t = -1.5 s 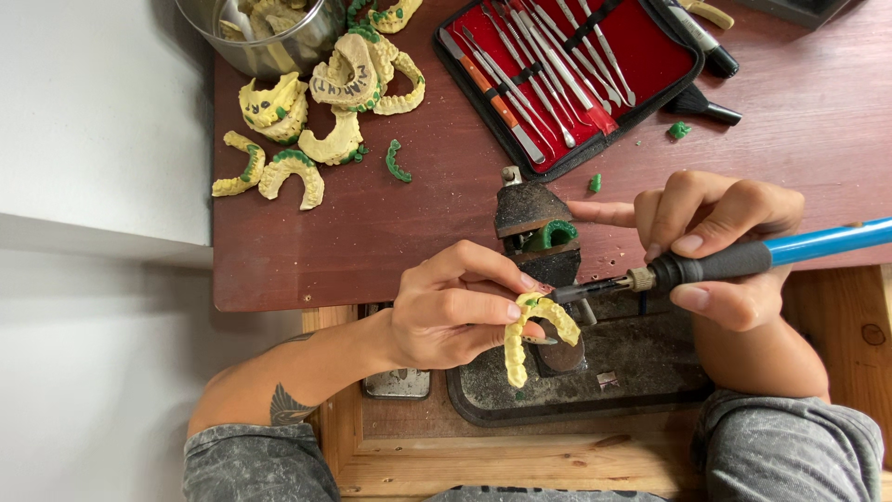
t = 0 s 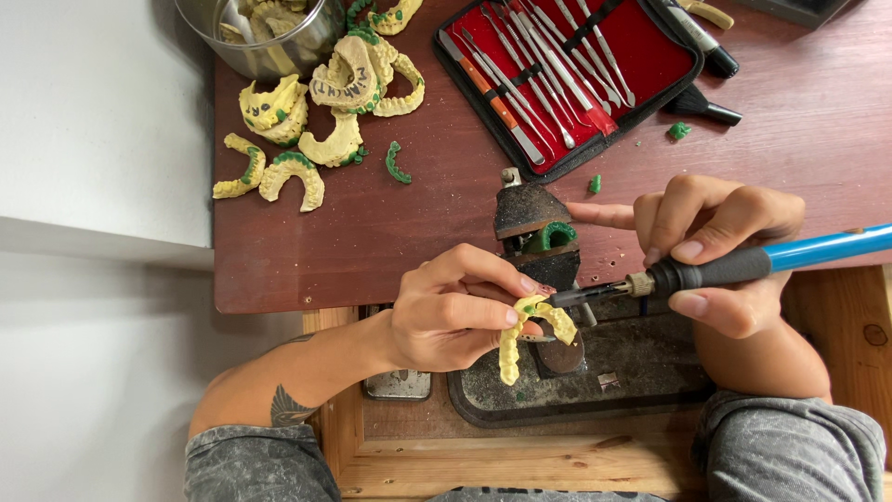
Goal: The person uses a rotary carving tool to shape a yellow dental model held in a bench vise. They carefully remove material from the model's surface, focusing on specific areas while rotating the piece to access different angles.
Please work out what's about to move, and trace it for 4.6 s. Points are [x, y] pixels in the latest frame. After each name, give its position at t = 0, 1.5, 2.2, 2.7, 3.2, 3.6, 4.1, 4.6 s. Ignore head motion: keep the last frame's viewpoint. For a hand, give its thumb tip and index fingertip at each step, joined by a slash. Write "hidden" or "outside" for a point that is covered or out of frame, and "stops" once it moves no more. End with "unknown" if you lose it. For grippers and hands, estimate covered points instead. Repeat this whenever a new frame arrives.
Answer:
yellow dental arch model: [532, 311] [508, 310] [496, 303] [504, 295] [513, 292] [520, 293] [525, 297] [525, 299]
blue-handled pen tool with black grip: [725, 268] [737, 270] [754, 261] [774, 208] [766, 205] stops
left hand: [517, 330]/[516, 321] [510, 338]/[498, 296] [474, 314]/[489, 276] [484, 302]/[495, 268] [493, 304]/[500, 256] [499, 313]/[504, 270] [506, 311]/[509, 275] [507, 313]/[510, 277]
right hand: [683, 295]/[694, 261] [700, 297]/[711, 262] [717, 287]/[733, 251] [735, 226]/[745, 197] [722, 221]/[738, 194] stops

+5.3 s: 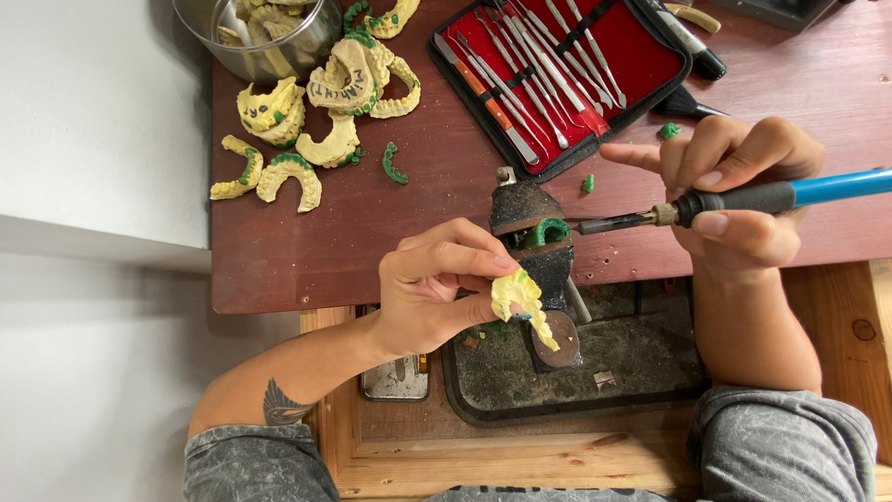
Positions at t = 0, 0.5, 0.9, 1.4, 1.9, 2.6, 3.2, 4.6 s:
blue-handled pen tool with black grip: [751, 199] [750, 200] [729, 256] [704, 265] stops
left hand: [505, 307]/[502, 269] [513, 310]/[500, 278] [511, 317]/[501, 296] stops
right hand: [708, 215]/[724, 192] [707, 216]/[727, 194] [689, 282]/[703, 245] [658, 286]/[676, 257] stops

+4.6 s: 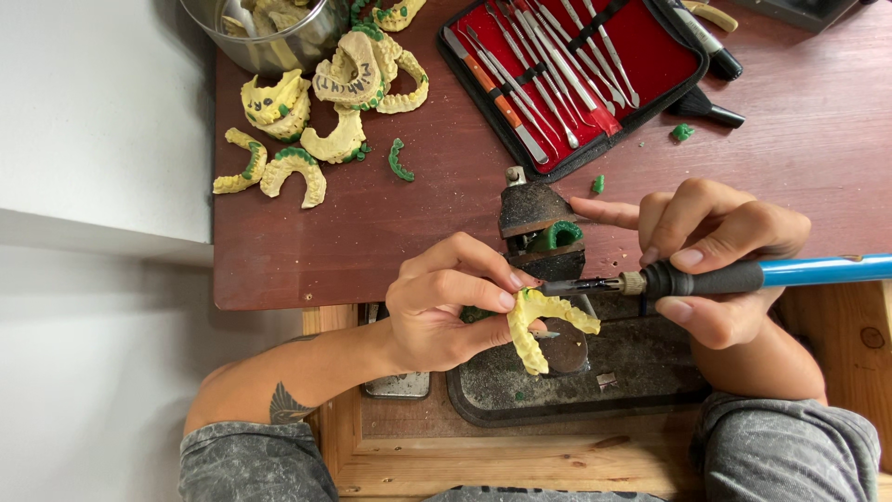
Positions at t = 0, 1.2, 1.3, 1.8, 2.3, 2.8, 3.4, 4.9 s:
yellow dental arch model: [538, 307] [525, 297] [522, 297] [525, 291] [527, 291] [532, 294] stops
blue-handled pen tool with black grip: [718, 278] [776, 203] [774, 205] [768, 203] [768, 203] [766, 203] [763, 236] [721, 274]
left hand: [523, 325]/[510, 303] [508, 317]/[499, 277] [505, 316]/[503, 275] [506, 308]/[506, 268] [511, 308]/[507, 270] [514, 311]/[506, 277] [518, 315]/[504, 288] [516, 317]/[507, 293]
right hand: [668, 296]/[693, 269] [733, 217]/[748, 197] [728, 218]/[745, 197] [721, 213]/[741, 195] [721, 213]/[745, 194] [719, 215]/[740, 194] [715, 257]/[735, 224] [667, 292]/[690, 268]

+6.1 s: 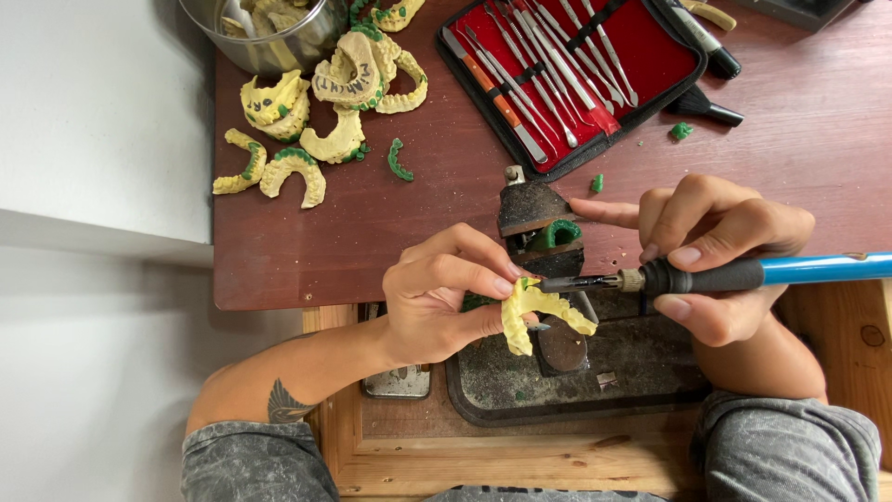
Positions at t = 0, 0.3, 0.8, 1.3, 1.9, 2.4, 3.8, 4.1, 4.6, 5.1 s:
yellow dental arch model: [534, 300] [534, 299] [533, 300] [533, 301] [525, 291] [524, 286] [523, 283] [524, 286] [516, 281] [529, 295]
blue-handled pen tool with black grip: [719, 275] [721, 272] [718, 272] [719, 275] [775, 229] [772, 203] [759, 204] [759, 203] [741, 262] [724, 272]
left hand: [519, 317]/[503, 294] [519, 317]/[504, 294] [520, 319]/[504, 296] [519, 320]/[505, 294] [507, 305]/[507, 266] [500, 294]/[504, 255] [499, 291]/[499, 248] [502, 291]/[497, 250] [499, 284]/[500, 224] [499, 312]/[501, 278]
right hand: [666, 292]/[690, 270] [671, 290]/[695, 264] [667, 291]/[693, 269] [666, 292]/[693, 270] [729, 246]/[752, 218] [725, 212]/[744, 192] [706, 212]/[736, 193] [707, 210]/[736, 195] [695, 284]/[716, 247] [675, 288]/[701, 259]

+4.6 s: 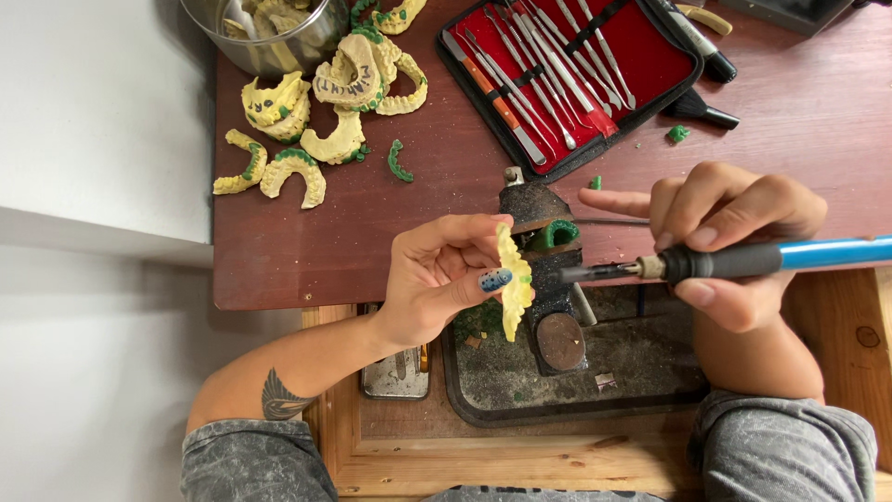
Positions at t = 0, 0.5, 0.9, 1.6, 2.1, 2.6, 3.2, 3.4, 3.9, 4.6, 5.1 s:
yellow dental arch model: [514, 280] [528, 294] [529, 294] [531, 294] [531, 294] [531, 294] [531, 295] [528, 294] [520, 283] stops
blue-handled pen tool with black grip: [736, 261] [719, 271] [714, 273] [716, 275] [716, 275] [716, 275] [720, 274] [735, 266] [759, 209] stops
left hand: [498, 283]/[499, 224] [498, 311]/[500, 276] [503, 313]/[501, 281] [503, 313]/[501, 281] [501, 314]/[502, 283] [499, 311]/[502, 281] [499, 315]/[501, 281] [498, 313]/[500, 279] [490, 296]/[497, 257] [495, 296]/[503, 255] [504, 300]/[507, 266]
right hand: [691, 283]/[711, 247] [672, 287]/[697, 258] [665, 292]/[691, 264] [664, 291]/[694, 265] [666, 292]/[692, 264] [668, 292]/[692, 266] [671, 290]/[694, 263] [686, 281]/[713, 250] [716, 218]/[737, 198] [709, 217]/[738, 198] [709, 215]/[735, 195]

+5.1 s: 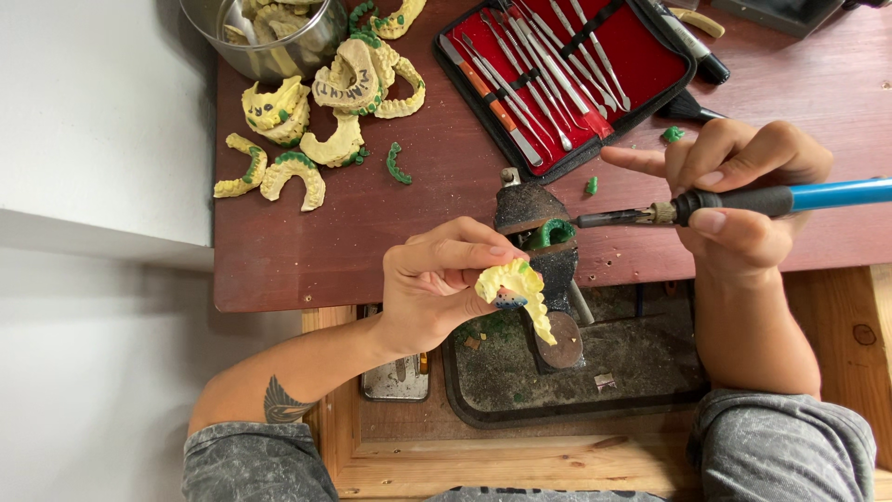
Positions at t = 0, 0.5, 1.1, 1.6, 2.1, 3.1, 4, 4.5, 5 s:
blue-handled pen tool with black grip: [750, 204] [751, 230] [708, 257] [710, 259] [710, 258] [710, 258] [708, 259] [732, 240] [750, 197]
right hand: [702, 211]/[728, 191] [707, 248]/[727, 219] [662, 275]/[683, 248] [661, 276]/[684, 249] [665, 275]/[688, 247] [666, 275]/[687, 247] [663, 275]/[687, 248] [687, 259]/[712, 227] [707, 203]/[724, 187]

